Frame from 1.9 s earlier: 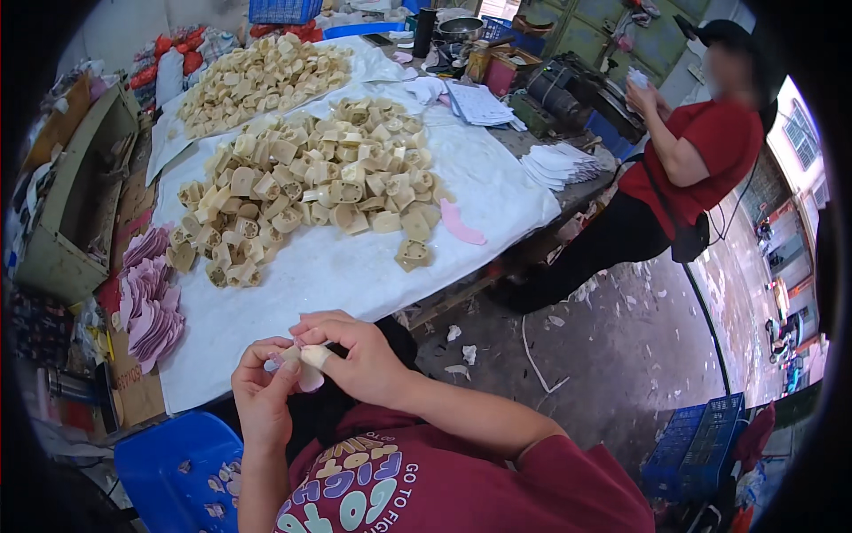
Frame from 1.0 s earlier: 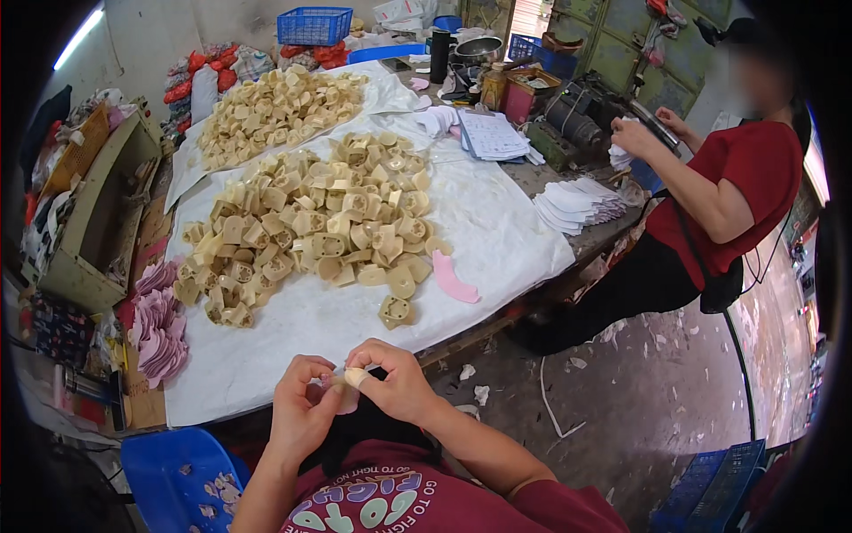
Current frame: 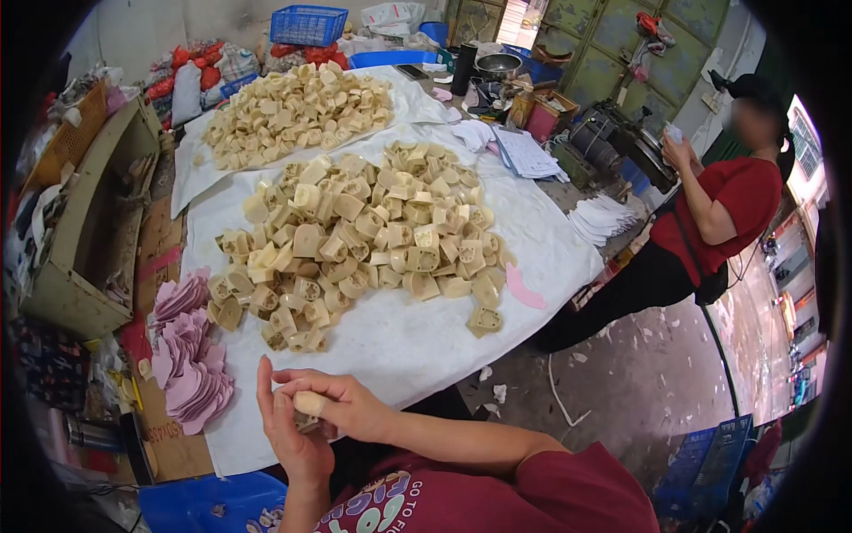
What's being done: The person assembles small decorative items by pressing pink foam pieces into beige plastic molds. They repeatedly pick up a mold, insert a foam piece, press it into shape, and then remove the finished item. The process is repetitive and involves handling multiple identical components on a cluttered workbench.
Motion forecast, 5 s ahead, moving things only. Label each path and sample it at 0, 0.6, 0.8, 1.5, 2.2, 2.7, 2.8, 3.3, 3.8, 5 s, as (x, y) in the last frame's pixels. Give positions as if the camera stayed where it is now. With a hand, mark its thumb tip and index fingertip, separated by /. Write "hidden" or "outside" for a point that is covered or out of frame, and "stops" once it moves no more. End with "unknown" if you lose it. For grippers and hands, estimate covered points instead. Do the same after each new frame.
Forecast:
beige plastic mold with glittery pink wrap: (305, 414) (379, 376) (390, 382) (361, 394) (365, 385) (368, 364) (371, 363) (360, 361) (360, 371) hidden
left hand: (275, 397)/(270, 360) (376, 365)/(351, 328) (385, 383)/(365, 328) (361, 409)/(359, 365) (372, 397)/(359, 371) (384, 368)/(357, 358) (384, 364)/(356, 357) (380, 365)/(352, 360) (361, 388)/(332, 355) (235, 480)/(222, 474)
right hand: (300, 402)/(278, 387) (383, 386)/(366, 351) (397, 394)/(371, 362) (372, 377)/(358, 371) (379, 371)/(366, 368) (380, 336)/(365, 342) (378, 338)/(364, 341) (376, 357)/(356, 342) (368, 368)/(361, 385) (243, 422)/(228, 403)

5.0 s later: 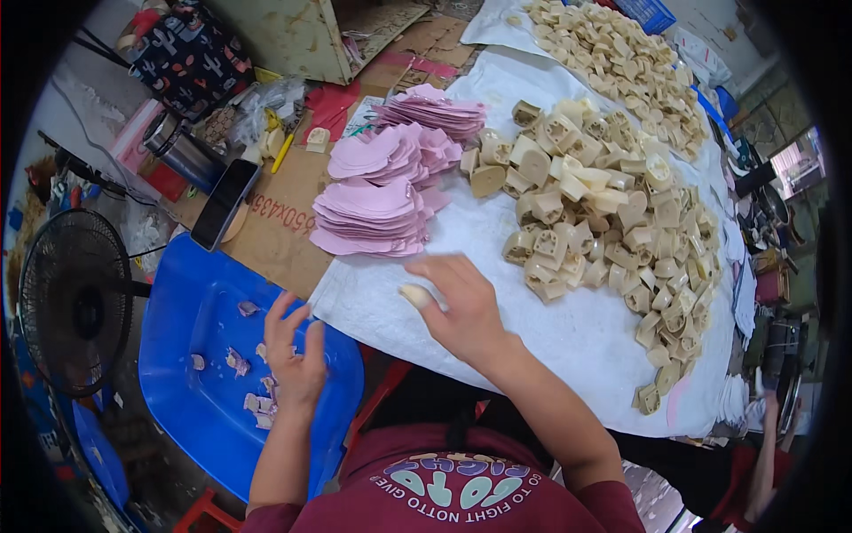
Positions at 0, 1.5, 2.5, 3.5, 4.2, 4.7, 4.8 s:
stack of curved pink pieces: (370, 217) (510, 303) stops
curved pink strip: hidden hidden (561, 315) (526, 421) (523, 418) (551, 407) (537, 407)
left hand: (318, 326)/(309, 311) (491, 361)/(511, 342) (525, 340)/(524, 312) (536, 392)/(534, 388) (539, 398)/(538, 398) (550, 416)/(553, 414) (540, 425)/(544, 425)
right hand: (409, 296)/(413, 265) (556, 356)/(566, 333) (575, 352)/(588, 338) (555, 399)/(556, 389) (564, 398)/(559, 379) (562, 390)/(558, 383) (563, 387)/(555, 383)

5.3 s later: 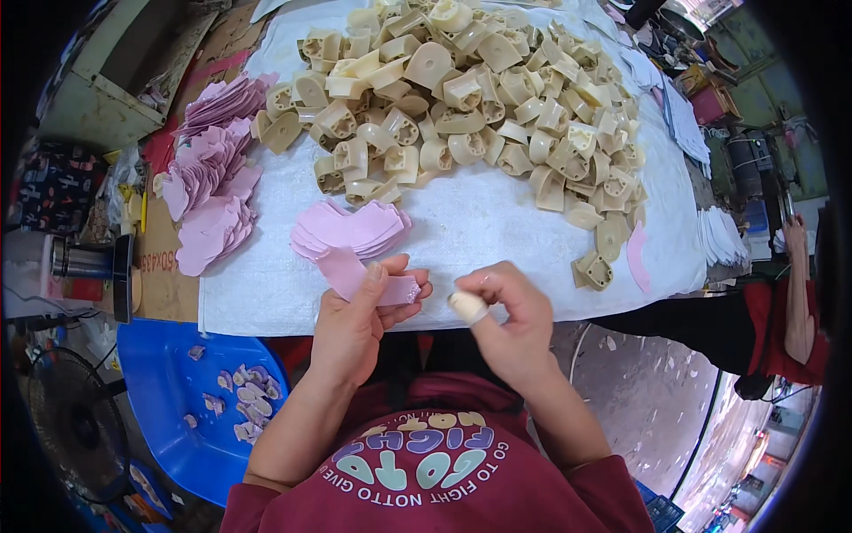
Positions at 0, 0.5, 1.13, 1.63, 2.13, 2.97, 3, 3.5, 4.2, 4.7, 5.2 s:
curved pink strip: (369, 282) (375, 291) (414, 311) (370, 289) (392, 307) (376, 285) (379, 285) (409, 312) (449, 317) (561, 322) (633, 242)
left hand: (375, 264)/(401, 259) (391, 278)/(403, 252) (425, 322)/(407, 253) (361, 286)/(374, 241) (403, 315)/(395, 251) (365, 271)/(398, 273) (369, 271)/(402, 272) (367, 292)/(381, 294) (411, 306)/(417, 301) (325, 271)/(349, 288) (311, 279)/(332, 281)
right hand: (462, 297)/(462, 283) (433, 295)/(441, 284) (437, 285)/(427, 270) (460, 274)/(465, 258) (432, 286)/(432, 271) (443, 297)/(438, 286) (441, 299)/(437, 286) (461, 310)/(457, 314) (441, 341)/(433, 283) (566, 320)/(571, 305) (634, 248)/(639, 251)

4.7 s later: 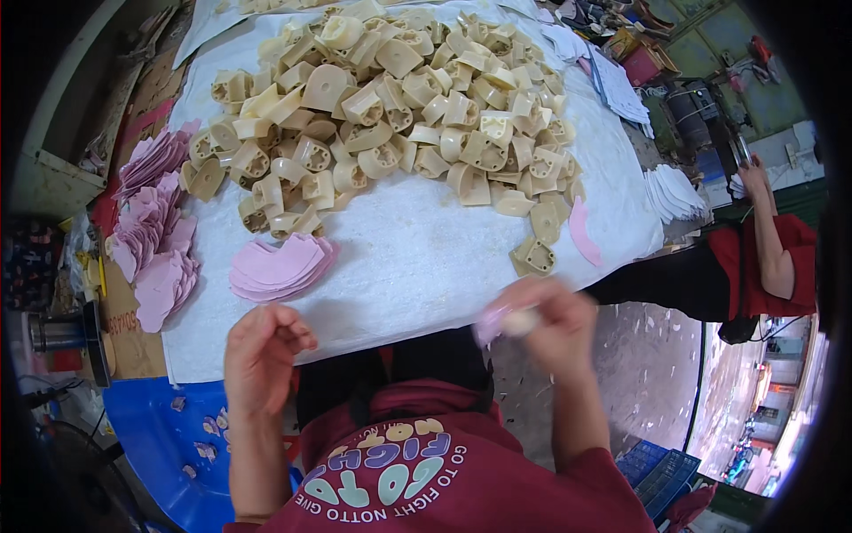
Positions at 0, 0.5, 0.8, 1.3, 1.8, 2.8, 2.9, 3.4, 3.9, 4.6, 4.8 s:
stack of curved pink pieces: (282, 268) (282, 268) (282, 268) (282, 268) (282, 268) (282, 268) (282, 268) (282, 268) (282, 268) (242, 284) (228, 288)
curved pink strip: (493, 322) (575, 219) (575, 216) (588, 219) (586, 216) (580, 219) (574, 217) (577, 220) stops
curved pink strip: (582, 233) (582, 233) (582, 233) (582, 233) (582, 233) (565, 255) stops
curved pink strip: hidden hidden hidden hidden hidden hidden hidden hidden hidden (277, 218) (325, 187)
left hand: (262, 310)/(287, 323) (253, 319)/(273, 317) (251, 319)/(270, 314) (239, 319)/(245, 311) (231, 314)/(237, 305) (227, 320)/(232, 312) (224, 321)/(229, 313) (241, 318)/(244, 313) (253, 315)/(246, 302) (225, 278)/(209, 262) (215, 288)/(186, 271)
right hand: (506, 316)/(508, 301) (580, 224)/(586, 226) (588, 230)/(587, 223) (602, 230)/(600, 218) (621, 222)/(626, 204) (606, 215)/(603, 209) (597, 213)/(593, 204) (566, 201)/(565, 176) (294, 272)/(287, 264) (303, 222)/(289, 217) (348, 199)/(335, 188)

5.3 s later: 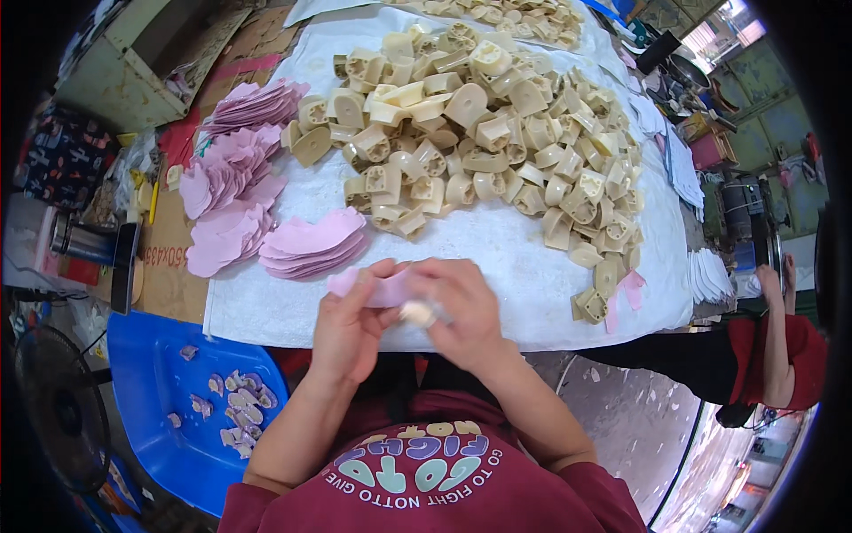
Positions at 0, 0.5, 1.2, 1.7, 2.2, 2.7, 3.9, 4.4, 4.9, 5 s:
curved pink strip: (375, 285) (368, 267) (464, 193) (409, 159) (441, 167) (446, 223) (442, 290) (434, 289) (446, 300) (445, 305)
beige plastic mold: hidden (464, 248) (480, 246) (478, 253) (464, 239) (453, 301) (466, 329) (464, 306) (458, 307) (456, 312)
beige plastic mold: hidden hidden hidden (438, 234) (451, 238) (466, 243) stops
darker beige plastic mold: hidden (389, 220) (389, 252) stops
left hand: (368, 276)/(388, 264) (342, 264)/(376, 237) (448, 195)/(466, 185) (389, 160)/(429, 189) (422, 167)/(449, 168) (437, 214)/(456, 198) (426, 290)/(462, 262) (437, 293)/(452, 278) (437, 303)/(447, 295) (436, 298)/(447, 280)
right hand: (412, 310)/(413, 285) (486, 262)/(486, 230) (476, 261)/(497, 230) (470, 266)/(483, 221) (469, 246)/(474, 218) (459, 315)/(456, 274) (473, 338)/(492, 315) (479, 325)/(489, 299) (475, 324)/(478, 306) (479, 328)/(480, 308)

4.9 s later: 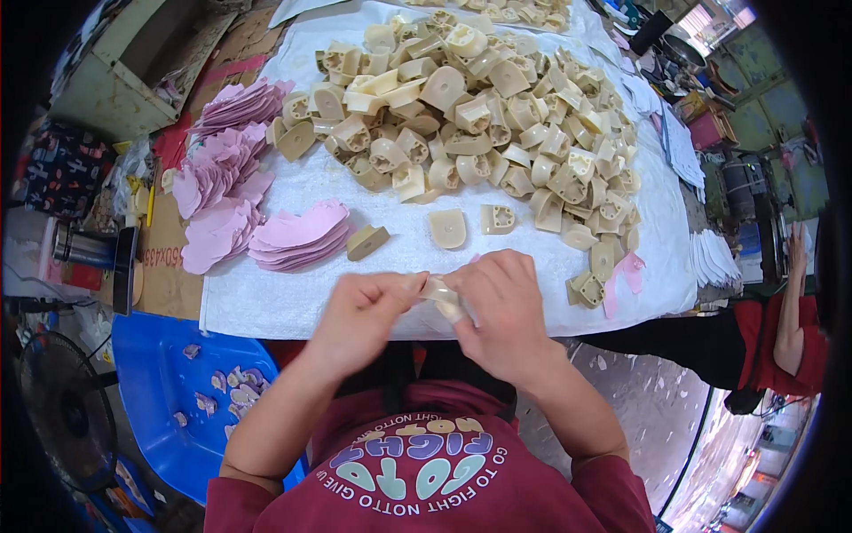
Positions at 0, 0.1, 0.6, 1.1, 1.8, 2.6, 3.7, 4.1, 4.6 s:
curved pink strip: (429, 286) (427, 291) (416, 316) (424, 314) (429, 292) hidden hidden (416, 298) hidden
beige plastic mold: (441, 293) (438, 298) (436, 302) (441, 290) (393, 299) (434, 291) (435, 291) (415, 298) (420, 305)
left hand: (419, 290)/(430, 281) (416, 283)/(429, 266) (426, 300)/(437, 276) (414, 283)/(424, 274) (391, 325)/(387, 307) (421, 317)/(429, 302) (428, 299)/(426, 279) (391, 280)/(412, 246) (402, 269)/(387, 221)
right hand: (459, 310)/(460, 291) (462, 313)/(460, 292) (453, 310)/(448, 288) (438, 300)/(442, 282) (466, 345)/(504, 247) (450, 315)/(448, 284) (450, 300)/(448, 287) (446, 302)/(442, 249) (424, 289)/(405, 258)

